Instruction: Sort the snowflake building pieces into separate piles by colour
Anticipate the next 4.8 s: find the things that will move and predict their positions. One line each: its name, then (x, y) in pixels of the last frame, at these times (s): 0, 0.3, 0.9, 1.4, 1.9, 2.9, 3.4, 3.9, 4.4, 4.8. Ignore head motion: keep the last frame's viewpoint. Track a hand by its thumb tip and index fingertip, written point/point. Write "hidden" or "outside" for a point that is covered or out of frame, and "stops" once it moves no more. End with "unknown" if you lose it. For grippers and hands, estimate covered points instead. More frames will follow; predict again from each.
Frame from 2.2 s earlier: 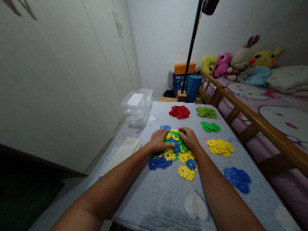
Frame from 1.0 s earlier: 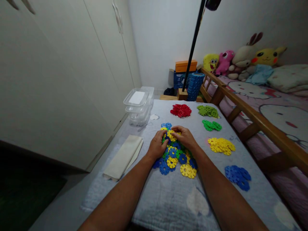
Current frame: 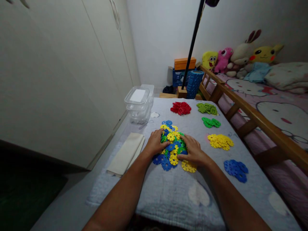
left hand: (169, 143)/(166, 130) (171, 140)/(169, 132) (164, 129)/(160, 138) (165, 130)/(162, 128) (175, 129)/(173, 126) (174, 152)/(169, 131) (174, 155)/(166, 131) (173, 139)/(164, 129) (166, 133)/(165, 128) (163, 165)/(163, 133)
right hand: (178, 155)/(180, 137) (179, 148)/(180, 137) (187, 139)/(185, 134) (181, 144)/(180, 137) (184, 141)/(187, 133) (179, 134)/(176, 128) (177, 129)/(175, 123) (179, 176)/(187, 144) (170, 145)/(174, 129) (180, 138)/(182, 128)

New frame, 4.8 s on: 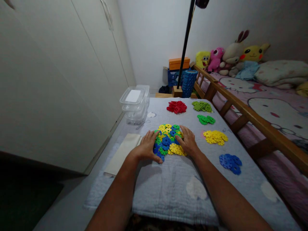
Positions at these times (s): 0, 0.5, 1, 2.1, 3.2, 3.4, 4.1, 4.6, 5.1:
yellow snowflake piece: hidden hidden (173, 151) (176, 144) (212, 135) hidden hidden hidden hidden
yellow snowflake piece: hidden hidden hidden (186, 136) (186, 136) (186, 136) (189, 137) (211, 133) (214, 135)
left hand: (161, 163)/(159, 132) (171, 157)/(163, 131) (171, 160)/(165, 132) (170, 148)/(167, 132) (171, 149)/(167, 134) (170, 149)/(165, 132) (165, 141)/(160, 131) stops
right hand: (177, 136)/(179, 126) (176, 135)/(176, 127) (175, 155)/(175, 149) (179, 145)/(176, 140) (211, 134)/(208, 133) (195, 137)/(191, 133) (192, 138)/(188, 135) (213, 134)/(210, 132) (216, 135)/(215, 133)

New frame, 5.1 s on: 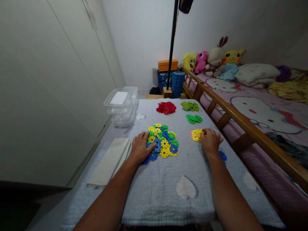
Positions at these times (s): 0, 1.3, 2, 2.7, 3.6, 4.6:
green snowflake piece: (175, 143) (172, 138) (193, 116) hidden hidden hidden
green snowflake piece: (165, 127) (165, 127) (165, 127) (165, 127) (163, 130) (198, 116)
right hand: (204, 133)/(202, 131) (174, 138)/(171, 137) (194, 118)/(193, 117) (168, 126)/(166, 123) (164, 131)/(162, 130) (198, 117)/(199, 116)

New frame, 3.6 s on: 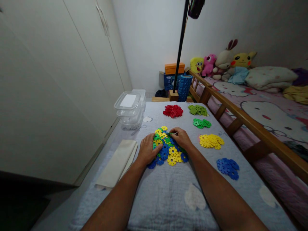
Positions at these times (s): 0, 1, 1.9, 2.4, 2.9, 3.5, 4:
green snowflake piece: (170, 133) (206, 121) hidden hidden hidden hidden hidden
yellow snowflake piece: (164, 128) (164, 128) (163, 129) (190, 129) (203, 135) hidden hidden
left hand: (161, 144)/(156, 134) (162, 146)/(157, 135) (164, 149)/(157, 135) (163, 148)/(157, 135) (162, 148)/(157, 135) (163, 149)/(158, 136) (166, 154)/(161, 138)
right hand: (171, 134)/(169, 134) (206, 121)/(207, 120) (166, 131)/(161, 128) (192, 127)/(189, 128) (206, 133)/(206, 133) (200, 133)/(199, 133) (180, 142)/(179, 142)

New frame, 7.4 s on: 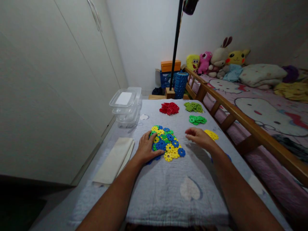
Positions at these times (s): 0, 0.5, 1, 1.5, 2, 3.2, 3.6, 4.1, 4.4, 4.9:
blue snowflake piece: (181, 152) (178, 145) (179, 142) (182, 142) (217, 150) hidden hidden hidden hidden hidden
yellow snowflake piece: hidden hidden hidden hidden (177, 152) (178, 148) (182, 146) (199, 133) (199, 134) hidden
left hand: (162, 152)/(158, 134) (161, 147)/(156, 134) (173, 162)/(169, 140) (166, 148)/(164, 138) (159, 140)/(156, 133) (155, 140)/(153, 134) stops
right hand: (186, 136)/(185, 135) (176, 149)/(174, 141) (176, 145)/(176, 141) (183, 140)/(181, 139) (216, 148)/(217, 148) (177, 151)/(175, 146) (184, 145)/(180, 141) (201, 133)/(198, 131) (201, 134)/(199, 133) (177, 146)/(179, 146)

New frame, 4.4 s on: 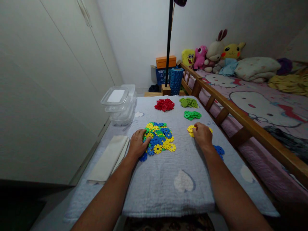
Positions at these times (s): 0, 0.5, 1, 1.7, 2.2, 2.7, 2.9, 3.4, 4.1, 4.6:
yellow snowflake piece: (167, 146) (167, 146) (168, 144) (210, 128) (206, 130) hidden hidden hidden hidden hidden
yellow snowflake piece: (172, 148) (172, 148) (172, 148) (172, 148) (172, 148) (172, 148) (172, 145) (178, 139) (195, 129) hidden
right hand: (195, 128)/(193, 127) (172, 141)/(173, 141) (169, 146)/(169, 144) (214, 128)/(212, 128) (209, 130)/(207, 129) (173, 139)/(174, 139) (170, 148)/(172, 144) (181, 137)/(178, 136) (197, 129)/(195, 128) (187, 130)/(185, 129)

